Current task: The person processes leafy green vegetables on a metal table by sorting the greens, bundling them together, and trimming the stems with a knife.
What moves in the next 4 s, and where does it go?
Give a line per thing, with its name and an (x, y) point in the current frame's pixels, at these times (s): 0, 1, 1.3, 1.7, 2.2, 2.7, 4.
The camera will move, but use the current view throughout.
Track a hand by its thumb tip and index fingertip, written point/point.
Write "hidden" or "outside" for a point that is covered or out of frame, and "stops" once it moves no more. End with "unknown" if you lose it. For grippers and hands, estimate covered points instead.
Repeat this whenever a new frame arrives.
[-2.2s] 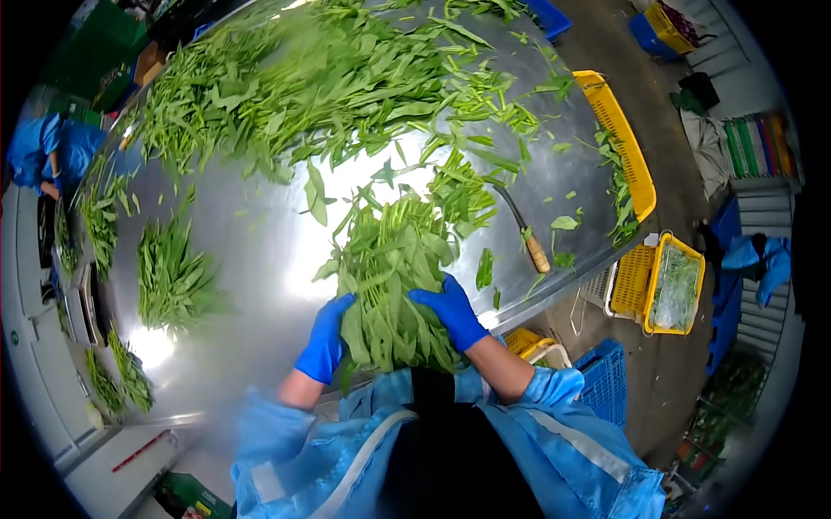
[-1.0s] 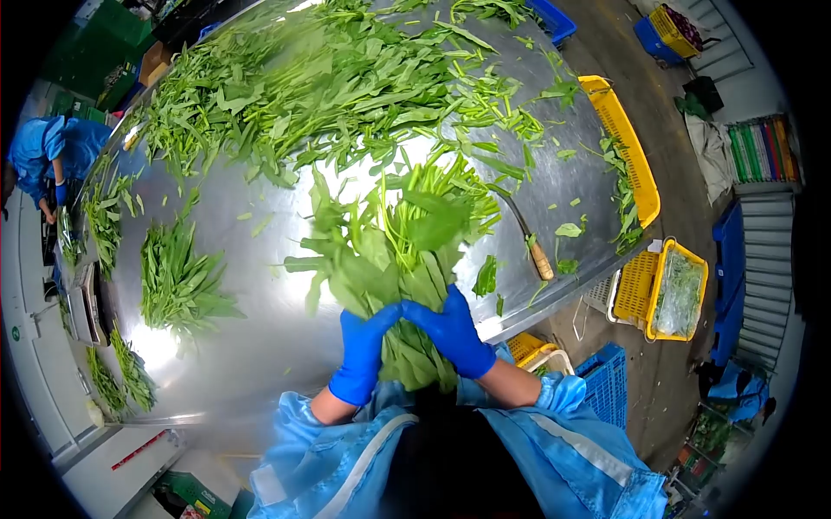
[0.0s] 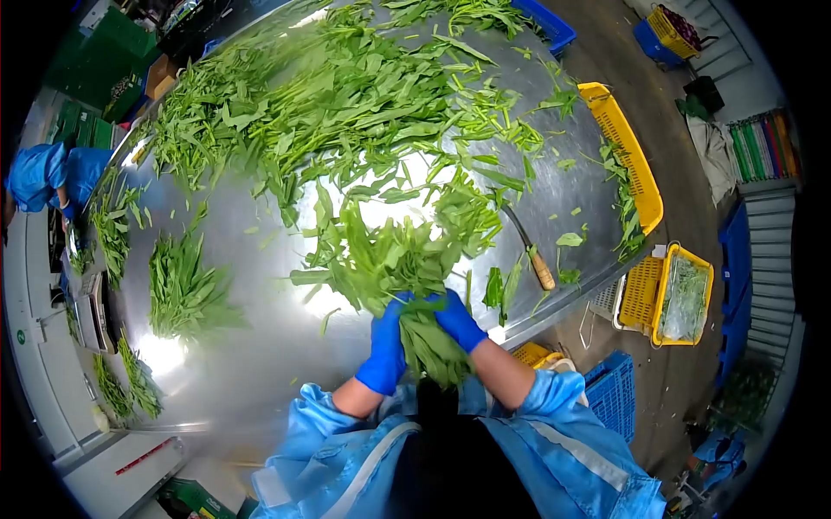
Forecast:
bunch of leafy green water spinach: (403, 285) (368, 366) hidden hidden hidden hidden hidden
left hand: (397, 299)/(410, 293) (350, 416)/(353, 407) unknown
right hand: (415, 296)/(407, 292) (485, 329)/(470, 314) (524, 272)/(508, 265) (471, 323)/(457, 303) (490, 286)/(478, 260) (491, 300)/(471, 288) (472, 322)/(449, 313)

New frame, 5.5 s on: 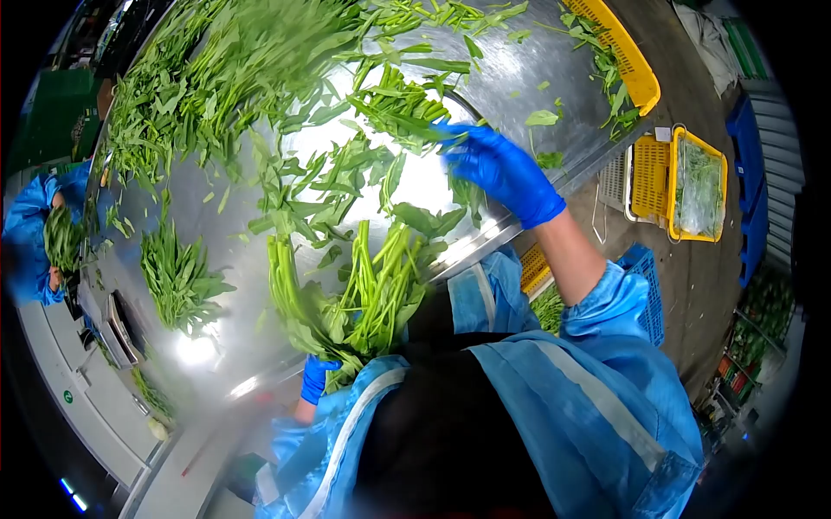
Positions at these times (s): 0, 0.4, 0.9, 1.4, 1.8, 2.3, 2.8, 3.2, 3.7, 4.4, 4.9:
right hand: (468, 134)/(444, 125) (402, 274)/(405, 274) (428, 243)/(426, 242) (407, 266)/(403, 260) (442, 262)/(434, 266) (466, 165)/(439, 164) (438, 181)/(427, 178) (421, 187)/(411, 210) (382, 255)/(371, 248) (457, 281)/(432, 265) (471, 251)/(453, 231)

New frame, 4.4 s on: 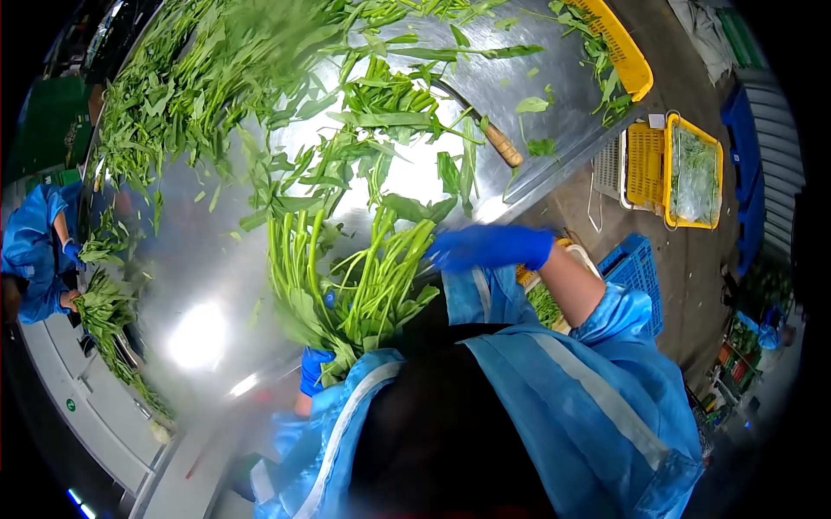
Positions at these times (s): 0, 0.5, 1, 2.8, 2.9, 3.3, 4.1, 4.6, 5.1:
bunch of leafy green water spinach: hidden hidden hidden (362, 286) (363, 285) (364, 303) (362, 298) (367, 298) (369, 287)
right hand: (448, 271)/(423, 256) (461, 240)/(443, 220) (434, 214)/(411, 200) (414, 218)/(392, 216) (434, 144)/(417, 135) (372, 277)/(337, 276) (356, 239)/(365, 250) (380, 266)/(347, 246) (410, 121)/(383, 117)

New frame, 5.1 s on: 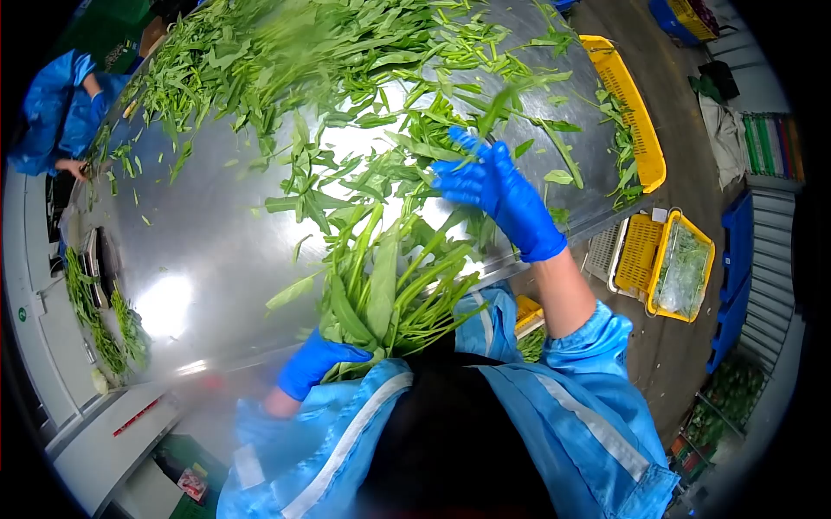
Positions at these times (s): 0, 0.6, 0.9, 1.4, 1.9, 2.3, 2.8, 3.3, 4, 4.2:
bunch of leafy green water spinach: (386, 296) (394, 294) (399, 311) (404, 296) (400, 307) (401, 298) (398, 301) (394, 304) stops
left hand: (362, 354)/(359, 310) (378, 357)/(379, 316) (382, 356)/(388, 317) (381, 356)/(388, 316) (370, 359)/(383, 306) (366, 349)/(373, 312) (360, 348)/(363, 305) stops
right hand: (481, 160)/(453, 149) (475, 165)/(472, 144) (388, 271)/(356, 223) (438, 197)/(447, 176) (393, 254)/(394, 249) (476, 142)/(446, 146) (422, 251)/(407, 259) (407, 261)/(393, 258) (427, 251)/(426, 245) (429, 251)/(428, 247)

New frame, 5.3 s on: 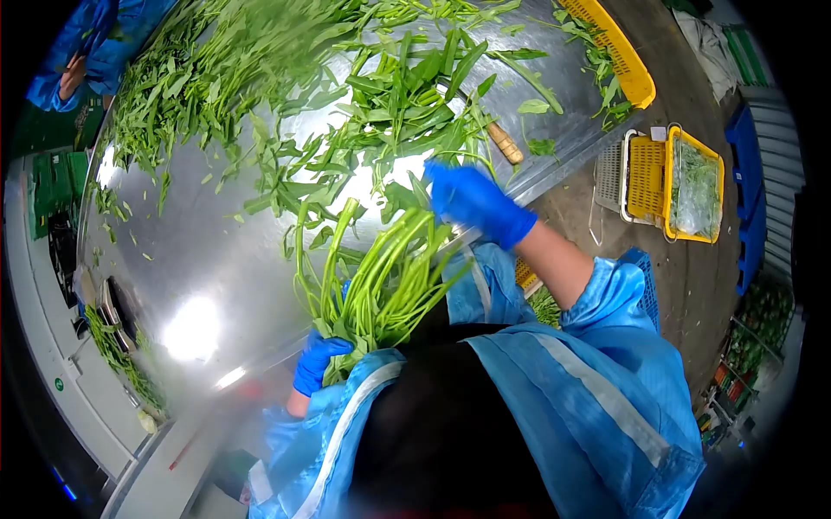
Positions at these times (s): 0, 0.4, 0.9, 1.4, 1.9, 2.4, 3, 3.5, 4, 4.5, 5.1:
bunch of leafy green water spinach: (373, 288) (360, 284) (382, 307) (356, 332) (303, 158) (306, 219) (286, 225) (193, 271) (166, 256) (288, 219) (278, 219)
left hand: (345, 344)/(342, 311) (340, 341)/(338, 308) (358, 355)/(361, 295) (312, 319)/(317, 261) (251, 308)/(248, 292) (343, 269)/(362, 251) (317, 294)/(324, 276) (227, 301)/(229, 287) (219, 283)/(218, 260) (323, 262)/(333, 248) (311, 261)/(323, 258)
right hand: (431, 186)/(422, 195) (422, 244)/(411, 258) (331, 254)/(284, 196) (441, 339)/(403, 305) (361, 241)/(356, 216) (350, 285)/(353, 277) (345, 235)/(345, 250) (436, 78)/(452, 82) (323, 152)/(317, 156) (330, 274)/(332, 260) (329, 262)/(327, 258)

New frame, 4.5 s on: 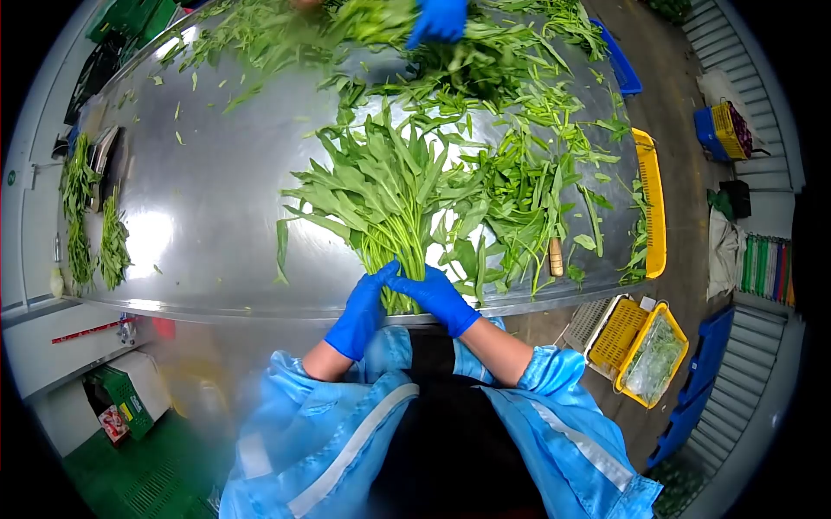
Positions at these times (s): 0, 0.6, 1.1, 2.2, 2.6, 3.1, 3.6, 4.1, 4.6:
bunch of leafy green water spinach: (380, 210) (382, 205) (385, 202) (385, 193) (389, 188) (393, 189) (389, 190) (147, 163) (236, 205)
left hand: (391, 265)/(399, 259) (386, 258)/(392, 262) (387, 260)/(393, 263) (392, 239)/(412, 250) (395, 243)/(421, 236) (417, 263)/(422, 247) (414, 267)/(419, 249) (206, 233)/(191, 214) (217, 265)/(216, 262)
right hand: (393, 280)/(392, 268) (413, 270)/(402, 264) (417, 266)/(411, 258) (409, 257)/(400, 258) (415, 265)/(429, 252) (418, 268)/(426, 249) (417, 255)/(420, 253) (395, 264)/(388, 270) (328, 291)/(321, 283)

